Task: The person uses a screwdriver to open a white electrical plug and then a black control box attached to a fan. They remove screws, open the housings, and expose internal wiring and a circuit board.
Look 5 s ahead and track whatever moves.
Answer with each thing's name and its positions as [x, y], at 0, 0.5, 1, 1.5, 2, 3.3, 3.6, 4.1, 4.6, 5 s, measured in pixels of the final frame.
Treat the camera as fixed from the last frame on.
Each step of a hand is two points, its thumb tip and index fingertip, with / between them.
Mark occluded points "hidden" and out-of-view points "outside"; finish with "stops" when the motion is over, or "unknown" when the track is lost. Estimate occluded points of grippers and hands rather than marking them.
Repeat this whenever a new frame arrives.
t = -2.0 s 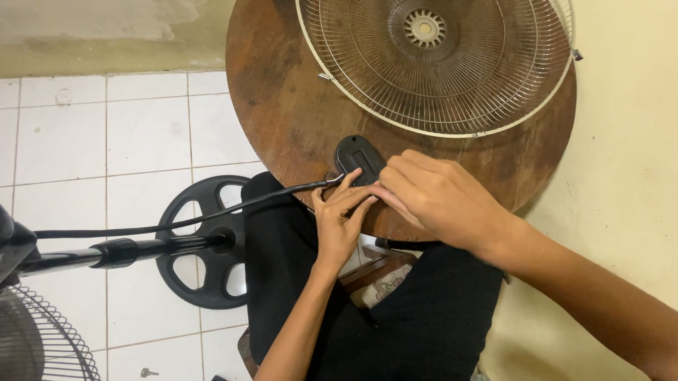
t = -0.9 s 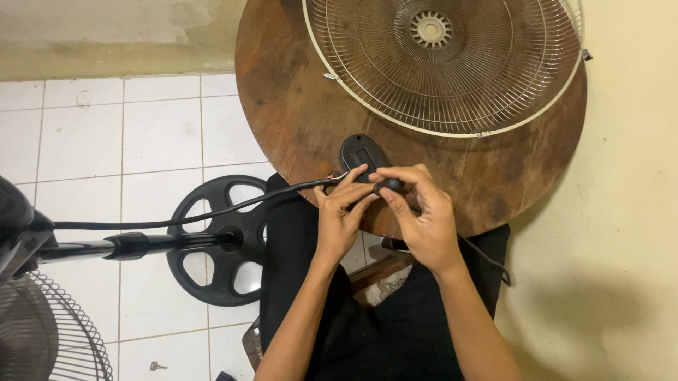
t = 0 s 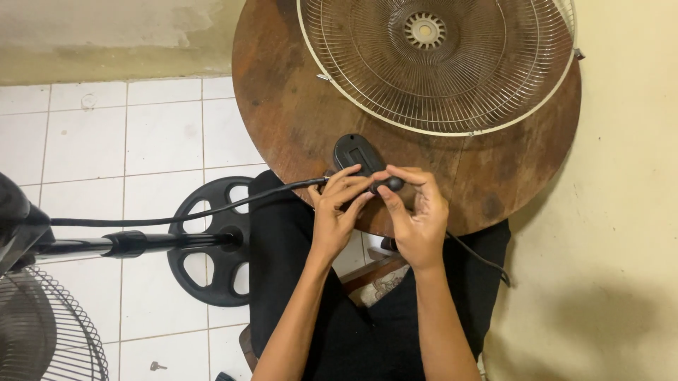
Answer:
black-handled screwdriver: [389, 185] [387, 185] [387, 182] [389, 186] [390, 178] [390, 183] [407, 184] [435, 178] [430, 179] [428, 179]
left hand: [371, 195]/[375, 184] [372, 195]/[375, 187] [373, 192]/[375, 184] [374, 191]/[374, 186] [379, 196]/[375, 186] [373, 193]/[374, 188] [378, 201]/[369, 175] [377, 203]/[365, 174] [389, 216]/[349, 141] [380, 204]/[355, 142]
right hand: [379, 184]/[389, 166] [378, 189]/[387, 169] [379, 194]/[389, 170] [380, 193]/[390, 169] [385, 186]/[396, 160] [390, 194]/[397, 167] [416, 184]/[425, 166] [460, 174]/[470, 160] [455, 172]/[460, 159] [460, 165]/[456, 156]

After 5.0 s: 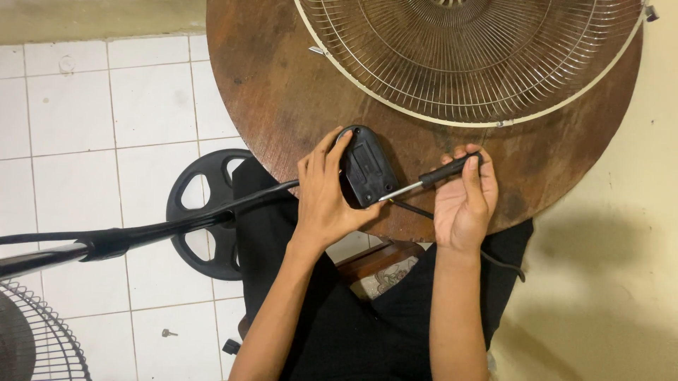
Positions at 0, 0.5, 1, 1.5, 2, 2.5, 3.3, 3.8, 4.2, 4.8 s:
black fan control box: [367, 165] [368, 163] [365, 164] [364, 164] [366, 165] [365, 166] [362, 166] [356, 154] stops
black-handled screwdriver: [434, 177] [427, 194] [407, 202] [401, 202] [449, 193] [433, 188] [415, 178] [404, 172] stops
left hand: [378, 204]/[348, 134] [386, 197]/[345, 137] [384, 197]/[346, 136] [385, 200]/[346, 138] [386, 200]/[350, 137] [386, 202]/[351, 136] [392, 200]/[375, 141] [391, 176]/[394, 168] stops
right hand: [475, 162]/[471, 149] [442, 195]/[454, 185] [407, 211]/[416, 193] [412, 221]/[417, 204] [471, 203]/[497, 190] [442, 198]/[462, 179] [383, 201]/[407, 186] [395, 171]/[419, 153] [403, 169]/[420, 146] [397, 177]/[423, 161]

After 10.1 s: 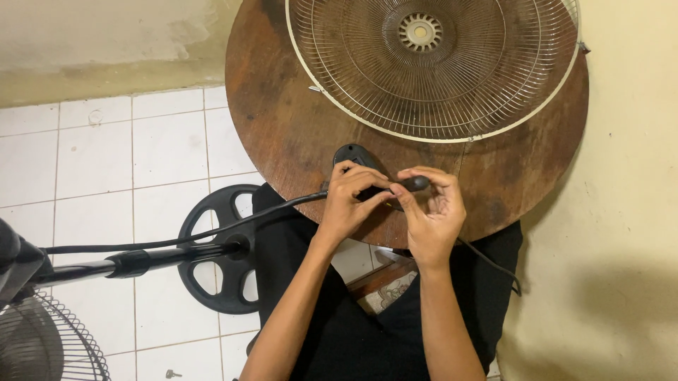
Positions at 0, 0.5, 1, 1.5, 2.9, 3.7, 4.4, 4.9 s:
black fan control box: [360, 173] [361, 172] [358, 174] [358, 174] [360, 192] stops
black-handled screwdriver: [409, 185] [395, 178] [406, 179] [405, 189] [442, 198] [397, 186] [389, 184] [385, 187]
left hand: [393, 195]/[390, 185] [390, 196]/[382, 188] [390, 196]/[390, 187] [389, 196]/[385, 185] [388, 215]/[350, 164] stops
right hand: [391, 185]/[412, 164] [391, 186]/[402, 168] [395, 185]/[405, 165] [395, 189]/[409, 165] [473, 192]/[482, 184] [400, 200]/[410, 185] [406, 208]/[399, 183] [403, 213]/[389, 188]

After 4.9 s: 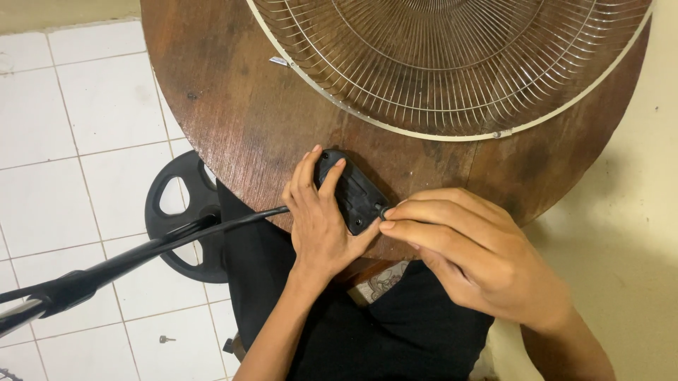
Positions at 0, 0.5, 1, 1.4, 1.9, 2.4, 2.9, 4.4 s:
black fan control box: [352, 190] [348, 187] [351, 184] [351, 185] [351, 185] [349, 185] [351, 187] [377, 191]
black-handled screwdriver: [386, 213] [391, 213] [396, 213] [404, 207] [408, 207] [406, 207] [408, 205] [465, 190]
left hand: [385, 212]/[341, 160] [387, 218]/[398, 193] [395, 214]/[401, 193] [396, 214]/[401, 191] [397, 215]/[396, 190] [398, 215]/[402, 191] [397, 212]/[398, 187] [392, 226]/[392, 152]
right hand: [409, 245]/[393, 223] [410, 233]/[399, 215] [408, 232]/[403, 204] [408, 228]/[404, 190] [402, 227]/[419, 188] [401, 220]/[403, 187] [404, 226]/[407, 192] [517, 183]/[519, 166]

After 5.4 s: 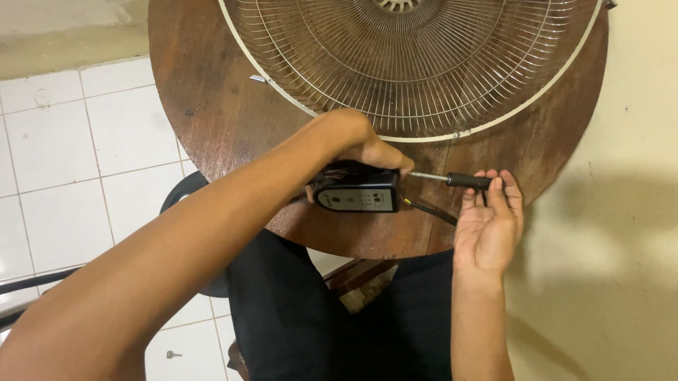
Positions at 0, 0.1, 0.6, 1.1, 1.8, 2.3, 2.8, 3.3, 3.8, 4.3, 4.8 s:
black fan control box: [356, 188] [356, 189] [366, 189] [355, 188] [360, 198] [357, 207] [355, 204] [354, 203] [349, 205] stops
black-handled screwdriver: [453, 180] [453, 181] [453, 182] [442, 183] [406, 177] [353, 169] [332, 169] hidden hidden hidden hidden
left hand: [409, 173]/[366, 178] [410, 176]/[366, 167] [395, 198]/[349, 167] [380, 217]/[340, 146] [382, 235]/[317, 172] [379, 237]/[314, 179] [376, 235]/[313, 177] [376, 237]/[312, 175] [373, 236]/[307, 178] stops
right hand: [500, 182]/[506, 172] [497, 182]/[504, 172] [501, 184]/[509, 170] [488, 184]/[496, 171] [436, 179]/[463, 169] [365, 177]/[375, 156] [333, 194]/[337, 173] [352, 187]/[349, 162] [333, 183]/[377, 181] [340, 178]/[343, 154] [344, 177]/[335, 160]

